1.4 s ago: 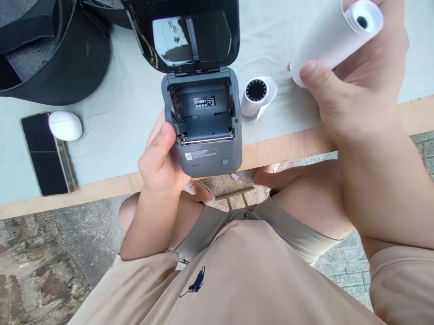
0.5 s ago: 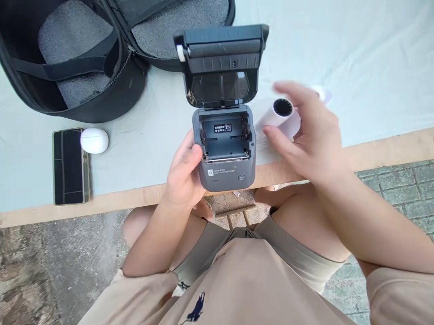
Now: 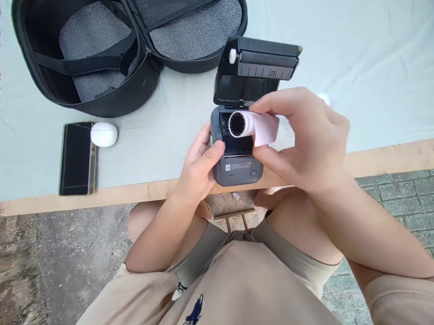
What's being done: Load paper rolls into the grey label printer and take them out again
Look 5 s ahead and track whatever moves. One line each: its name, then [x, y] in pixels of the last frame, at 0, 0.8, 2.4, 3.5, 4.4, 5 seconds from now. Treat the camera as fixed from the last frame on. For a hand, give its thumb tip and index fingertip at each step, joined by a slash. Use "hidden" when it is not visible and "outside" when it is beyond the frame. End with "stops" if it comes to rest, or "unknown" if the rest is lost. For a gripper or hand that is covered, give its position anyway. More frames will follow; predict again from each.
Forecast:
grey label printer: [237, 147] [240, 146] [243, 146] [238, 145] [230, 140] [228, 139]
paper roll with wide black core: [251, 125] [243, 143] [246, 174] [240, 140] [299, 124] [273, 136]
left hand: [223, 139]/[231, 126] [243, 166]/[231, 126] [210, 130]/[237, 128] [221, 132]/[227, 124] [202, 125]/[216, 123] [201, 125]/[214, 124]
right hand: [264, 139]/[250, 126] [257, 150]/[260, 141] unknown

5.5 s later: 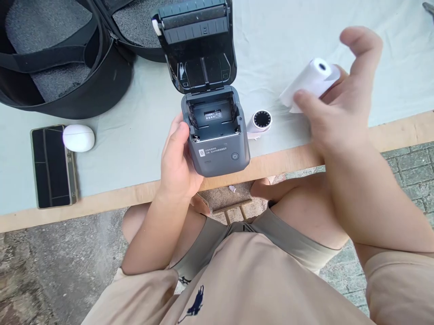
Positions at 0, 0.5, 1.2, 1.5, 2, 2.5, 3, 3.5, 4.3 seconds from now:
grey label printer: [215, 130] [220, 133] [221, 137] [222, 136] [225, 139] [223, 138] [223, 144] [226, 142] [224, 140]
paper roll with narrow core: [309, 85] [312, 72] [224, 137] [224, 136] [227, 138] [228, 162] [228, 177] [231, 174] [227, 139]
left hand: [184, 114]/[200, 118] [197, 121]/[200, 110] [206, 132]/[199, 110] [225, 154]/[199, 110] [227, 162]/[204, 108] [227, 160]/[207, 114] [208, 141]/[219, 124] [185, 122]/[220, 127] [203, 126]/[217, 115]

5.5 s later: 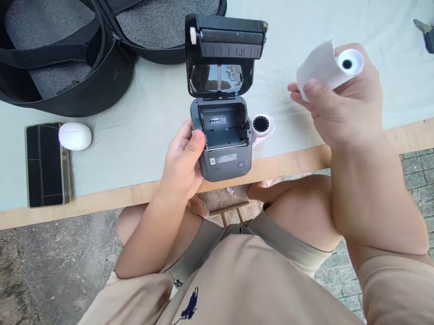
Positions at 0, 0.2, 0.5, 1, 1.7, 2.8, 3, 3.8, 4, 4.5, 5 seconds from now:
paper roll with wide black core: [260, 128] [260, 128] [260, 128] [249, 126] [228, 123] [227, 140] [230, 143] [228, 170] [232, 168] [228, 171] [230, 140]
paper roll with narrow core: [330, 72] [315, 82] [310, 92] stops
left hand: [202, 123]/[219, 120] [201, 124]/[218, 120] [199, 121]/[218, 119] [187, 119]/[217, 121] [202, 123]/[217, 120] [228, 156]/[215, 123] [230, 176]/[216, 126] [218, 140]/[216, 121] [197, 125]/[219, 120] [191, 122]/[210, 125] [211, 133]/[221, 121]
right hand: [295, 88]/[318, 67] [291, 104]/[312, 67] [308, 105]/[330, 49] unknown

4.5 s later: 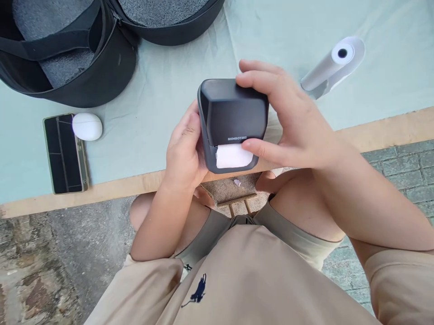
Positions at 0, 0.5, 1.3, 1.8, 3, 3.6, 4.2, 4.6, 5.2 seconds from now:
grey label printer: [233, 124] [232, 126] [229, 125] [223, 118] [230, 123] [231, 127] [232, 125] [239, 122] [240, 122]
paper roll with wide black core: [235, 155] [236, 121] [296, 51] [295, 96] hidden hidden hidden [276, 104] [276, 104]
paper roll with narrow core: [330, 65] [330, 65] [330, 65] [330, 65] [263, 85] [237, 111] [236, 126] [244, 131] [244, 152]
left hand: [194, 104]/[215, 107] [216, 114]/[226, 102] [199, 105]/[214, 101] [192, 101]/[211, 96] [210, 107]/[212, 92] [214, 114]/[214, 93] [238, 144]/[214, 95] [243, 146]/[221, 88] [242, 159]/[222, 93]

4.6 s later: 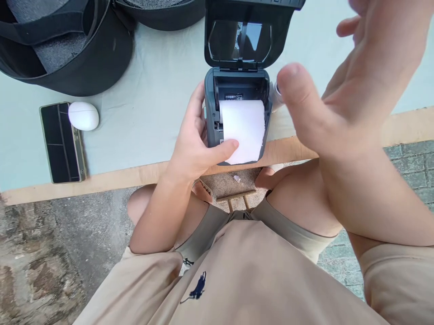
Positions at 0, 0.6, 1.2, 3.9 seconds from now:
paper roll with narrow core: [242, 124] [242, 146] [236, 151] hidden
left hand: [241, 140]/[220, 77] [239, 154]/[221, 84] [226, 129]/[223, 98] [94, 166]/[44, 141]
right hand: [276, 80]/outside [254, 124]/[247, 109] [240, 131]/[229, 92] unknown

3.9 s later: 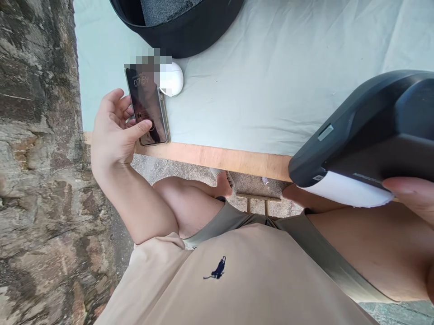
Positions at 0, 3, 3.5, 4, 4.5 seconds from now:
paper roll with narrow core: hidden [369, 109] [377, 105] hidden outside
left hand: [163, 128]/[125, 92] [336, 77]/[360, 86] [349, 79]/[361, 76] [341, 74]/[373, 83] [336, 61]/[391, 72]

